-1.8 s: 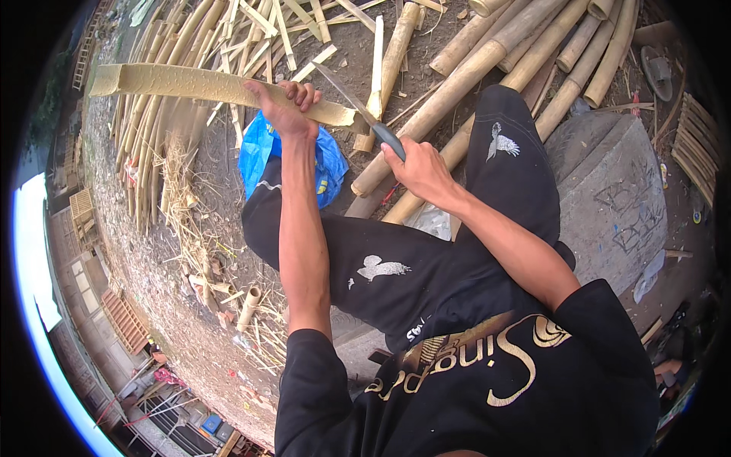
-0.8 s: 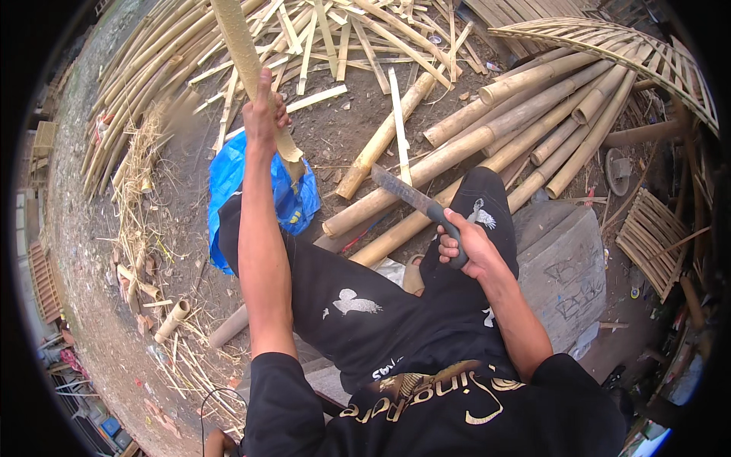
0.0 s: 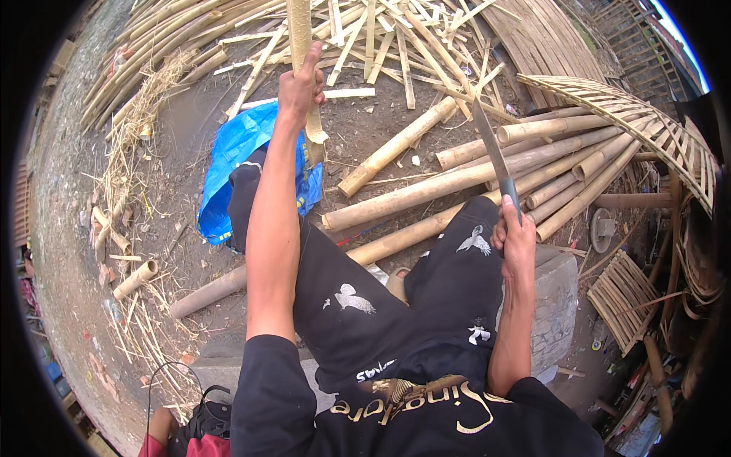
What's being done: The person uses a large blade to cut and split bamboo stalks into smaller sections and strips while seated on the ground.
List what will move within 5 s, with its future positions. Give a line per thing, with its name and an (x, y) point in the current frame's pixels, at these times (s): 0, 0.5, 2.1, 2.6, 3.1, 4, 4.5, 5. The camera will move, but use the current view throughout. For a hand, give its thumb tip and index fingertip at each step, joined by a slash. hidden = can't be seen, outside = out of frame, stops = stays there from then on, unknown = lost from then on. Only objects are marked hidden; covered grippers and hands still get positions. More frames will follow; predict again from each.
large knife with dark handle: (497, 160) (438, 208) (410, 176) (419, 172) (436, 160) (530, 296) (524, 237) (524, 237)
wide split bamboo slat: (304, 63) (303, 51) hidden hidden (340, 84) (339, 86) (337, 93) (341, 69)
left hand: (317, 46)/(318, 77) (312, 47)/(313, 66) (455, 97)/(462, 113) (495, 114)/(500, 131) (355, 102)/(339, 117) (362, 85)/(344, 98) (362, 89)/(345, 103) (319, 46)/(360, 75)
right hand: (508, 196)/(504, 220) (424, 225)/(424, 246) (419, 194)/(434, 195) (403, 202)/(415, 205) (418, 205)/(424, 212) (502, 335)/(515, 343) (409, 153)/(410, 164) (387, 149)/(395, 159)

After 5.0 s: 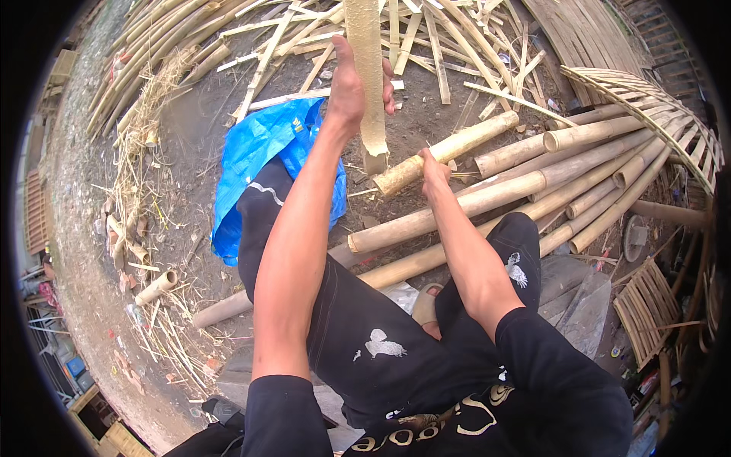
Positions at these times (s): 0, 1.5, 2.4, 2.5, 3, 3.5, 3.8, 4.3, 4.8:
large knife with dark handle: (568, 295) (558, 326) (555, 306) (566, 299) (599, 269) (624, 264) (626, 188) (543, 151) (524, 153)
wide split bamboo slat: (368, 69) (431, 102) (441, 89) (444, 82) (456, 94) (443, 95) (450, 93) stops
short yellow bamboo tube: (447, 150) (546, 303) stops
left hand: (334, 39)/(393, 74) (438, 142)/(423, 136) (452, 106)/(441, 97) (456, 103)/(445, 93) (459, 112)/(452, 101) (452, 115)/(443, 104) (456, 115)/(447, 104) stops
right hand: (422, 150)/(430, 161) (514, 365)/(530, 365) (552, 329)/(545, 341) (559, 324)/(550, 339) (571, 306)/(553, 322) (580, 303)/(558, 318) (558, 274)/(538, 299) (521, 237)/(507, 263) (506, 234)/(493, 254)

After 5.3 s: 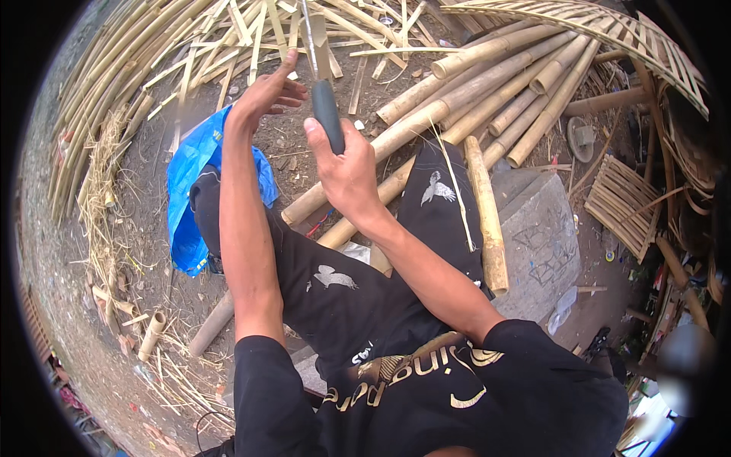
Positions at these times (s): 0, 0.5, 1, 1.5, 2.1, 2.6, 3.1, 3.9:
large knife with dark handle: (316, 71) (351, 45) (350, 41) (302, 87) (300, 64) (296, 67) (298, 81) (297, 87)
short yellow bamboo tube: (488, 214) (488, 214) (479, 213) (506, 185) (393, 130) (391, 147) (653, 24) (367, 13)
left hand: (291, 58)/(295, 93) (334, 79)/(336, 112) (342, 107)/(334, 146) (335, 120)/(344, 151) (325, 119)/(339, 152) (309, 118)/(306, 164) (313, 135)/(313, 177) (316, 150)/(319, 192)
right hand: (305, 126)/(317, 144) (313, 151)/(348, 119) (479, 235)/(497, 231) (505, 226)/(510, 213) (418, 166)/(412, 119) (408, 188)/(405, 145) unknown

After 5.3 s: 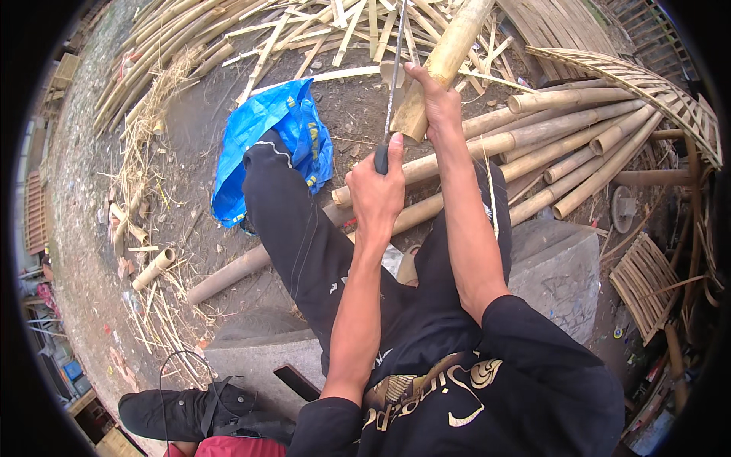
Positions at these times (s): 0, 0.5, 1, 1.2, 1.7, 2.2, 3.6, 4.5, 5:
large knife with dark handle: (393, 86) (388, 91) (390, 94) (390, 92) (391, 91) (410, 70) (402, 60) (398, 50) (393, 77)
wide split bamboo slat: (394, 82) (394, 82) (394, 82) (394, 82) (394, 82) (394, 82) (419, 81) (422, 67) (420, 72)
short yellow bamboo tube: (443, 63) (442, 70) (442, 71) (444, 71) (444, 70) (502, 64) (497, 59) (490, 83) (560, 93)
left hand: (399, 138)/(390, 176) (396, 139)/(387, 177) (398, 137)/(386, 179) (398, 137)/(389, 179) (399, 135)/(389, 177) (404, 118)/(387, 157) (359, 83)/(351, 80) (363, 66)/(356, 61) (352, 95)/(347, 92)
right hand: (409, 67)/(415, 74) (409, 68)/(417, 75) (410, 69)/(418, 77) (409, 70)/(417, 79) (411, 71)/(419, 79) (466, 76)/(479, 76) (506, 107)/(505, 39) (488, 127)/(502, 67) (545, 134)/(578, 90)

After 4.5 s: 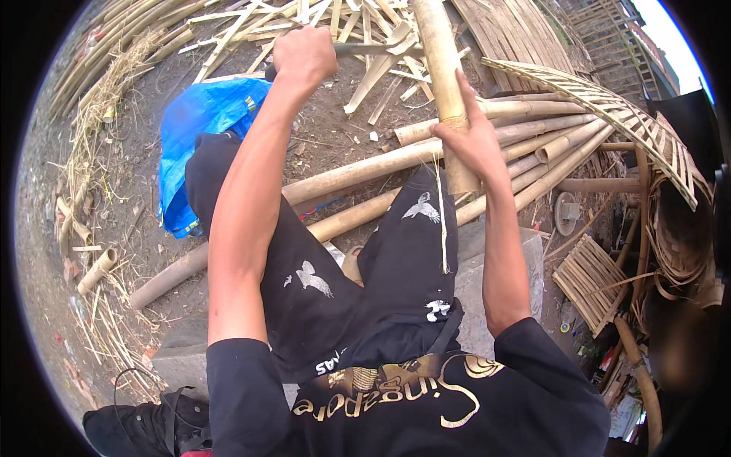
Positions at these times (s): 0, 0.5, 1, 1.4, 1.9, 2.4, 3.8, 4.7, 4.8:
large knife with dark handle: (360, 49) (348, 76) (336, 70) (325, 96) (340, 88) (341, 33) (546, 254) (523, 250) (519, 250)
wide split bamboo slat: (379, 69) (378, 73) (363, 67) (334, 63) (357, 55) (377, 19) (601, 254) (604, 268) (600, 264)
short yellow bamboo tube: (448, 89) (505, 102) (421, 91) (434, 136) (459, 121) (485, 167) (568, 268) (555, 309) (602, 322)
left hand: (321, 62)/(315, 57) (305, 91)/(300, 87) (304, 97)/(299, 93) (299, 118)/(294, 115) (320, 115)/(313, 116) (285, 85)/(265, 82) (514, 238)/(510, 224) (506, 242)/(505, 236) (501, 242)/(499, 235)
right hand: (440, 131)/(461, 74) (498, 140)/(534, 101) (415, 130)/(443, 92) (422, 171)/(445, 138) (441, 168)/(471, 131) (486, 228)/(516, 197) (552, 335)/(585, 328) (544, 351)/(575, 341) (573, 359)/(602, 358)

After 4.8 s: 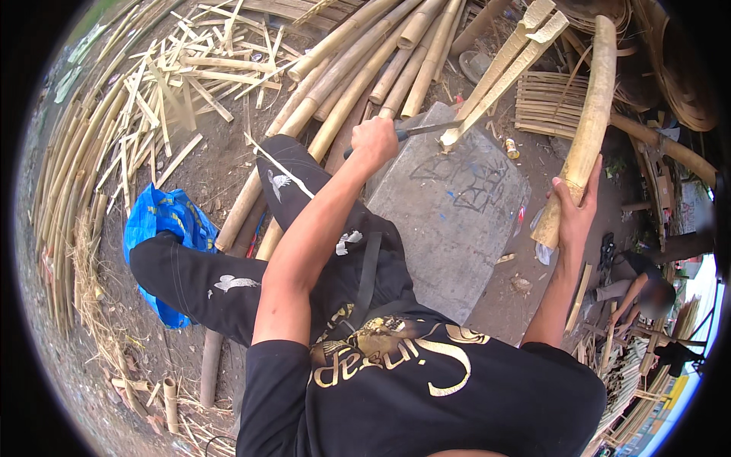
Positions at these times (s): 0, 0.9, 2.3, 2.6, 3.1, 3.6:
large knife with dark handle: (413, 131) (435, 130) (327, 104) (213, 120) (129, 165) (106, 306)
wide split bamboo slat: (503, 74) (526, 97) (392, 200) (384, 177) (260, 15) hidden
short yellow bamboo tube: (588, 131) (652, 151) (498, 176) stops
left hand: (387, 139)/(385, 135) (417, 132)/(415, 130) (286, 134)/(276, 131) (202, 173)/(196, 183) (149, 199)/(143, 211) (133, 324)/(137, 335)
right hand: (555, 183)/(593, 159) (605, 144)/(657, 139) (434, 209)/(441, 169) (412, 165)/(408, 155) (271, 65)/(272, 47) (383, 75)/(385, 69)

